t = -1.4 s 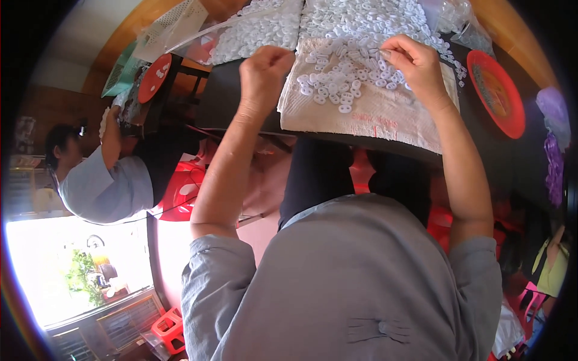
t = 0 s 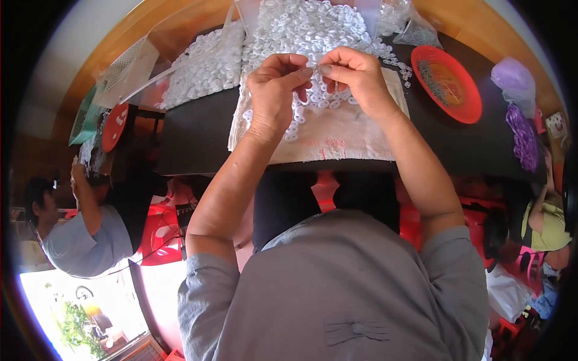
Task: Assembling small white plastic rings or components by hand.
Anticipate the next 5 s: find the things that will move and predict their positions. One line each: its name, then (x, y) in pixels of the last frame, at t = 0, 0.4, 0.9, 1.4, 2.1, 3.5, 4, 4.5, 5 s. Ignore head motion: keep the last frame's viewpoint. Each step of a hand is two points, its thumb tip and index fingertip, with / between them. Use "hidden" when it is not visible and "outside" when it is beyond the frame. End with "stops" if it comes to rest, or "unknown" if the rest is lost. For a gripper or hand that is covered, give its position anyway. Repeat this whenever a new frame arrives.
white plastic oval buckle: (312, 66) (314, 68) (311, 73) (311, 72) (309, 73) (309, 73) stops
left hand: (308, 70)/(302, 63) (311, 71)/(305, 65) (313, 74)/(308, 69) (310, 75)/(311, 73) (311, 75)/(312, 74) (310, 75)/(309, 76) (311, 76)/(310, 78) stops

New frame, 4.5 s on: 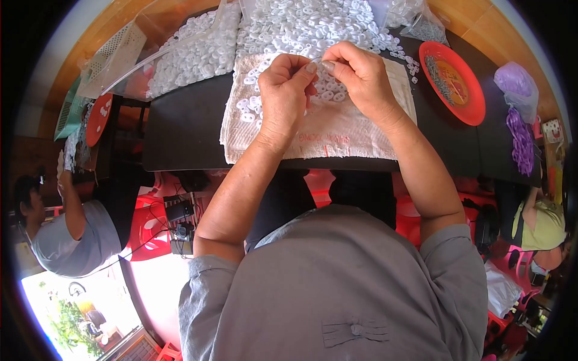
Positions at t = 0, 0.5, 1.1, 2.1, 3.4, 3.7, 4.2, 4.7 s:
left hand: (313, 65)/(312, 67) (312, 69)/(311, 70) (276, 51)/(279, 55) (276, 53)/(279, 56) (309, 61)/(309, 64) (306, 61)/(307, 64) (308, 61)/(309, 64) (317, 62)/(316, 64)
right hand: (329, 63)/(330, 60) (325, 66)/(325, 65) (324, 60)/(320, 54) (319, 100)/(307, 95) (330, 59)/(326, 57) (330, 58)/(327, 55) (332, 58)/(326, 57) (331, 58)/(325, 60)

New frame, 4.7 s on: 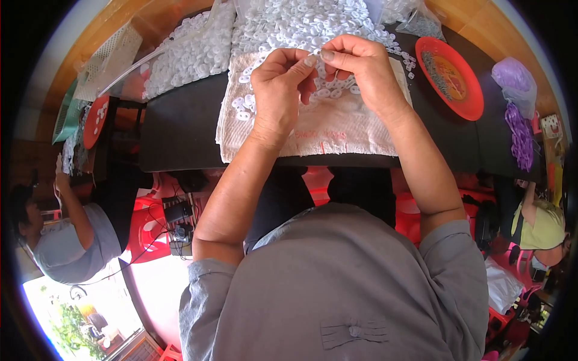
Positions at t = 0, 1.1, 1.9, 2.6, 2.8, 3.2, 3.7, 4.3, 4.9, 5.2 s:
white plastic oval buckle: (316, 53) (320, 69) (317, 75) (314, 81) (312, 72) hidden hidden hidden hidden hidden
left hand: (311, 59)/(311, 61) (334, 81)/(321, 64) (335, 84)/(317, 69) (334, 88)/(314, 77) (331, 80)/(310, 70) (186, 1)/outside (325, 98)/(322, 93) (322, 92)/(321, 88) (318, 93)/(313, 90) (315, 93)/(313, 91)
right hand: (326, 54)/(320, 56) (326, 61)/(324, 72) (323, 65)/(319, 76) (322, 72)/(319, 83) (321, 63)/(319, 77) (359, 19)/(359, 34) (357, 19)/(362, 35) (347, 29)/(350, 41) (344, 31)/(346, 43) (342, 32)/(346, 45)

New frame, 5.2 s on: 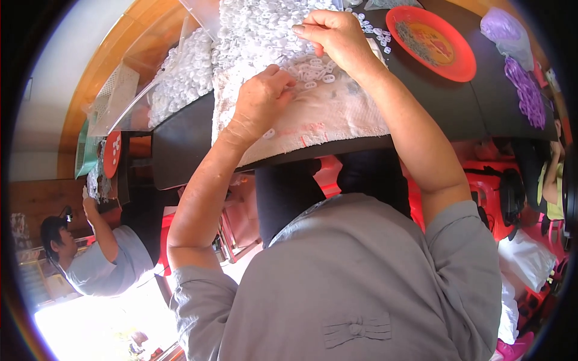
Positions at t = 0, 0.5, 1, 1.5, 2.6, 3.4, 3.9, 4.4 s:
white plastic oval buckle: hidden hidden (279, 72) (283, 76) (289, 83) stops
left hand: (293, 92)/(291, 90) (289, 86)/(288, 85) (272, 73)/(279, 76) (277, 76)/(281, 81) (288, 87)/(285, 88) stops
right hand: (296, 29)/(305, 39) (293, 35)/(304, 43) (284, 73)/(277, 68) (285, 74)/(286, 73) (292, 79)/(293, 81) stops

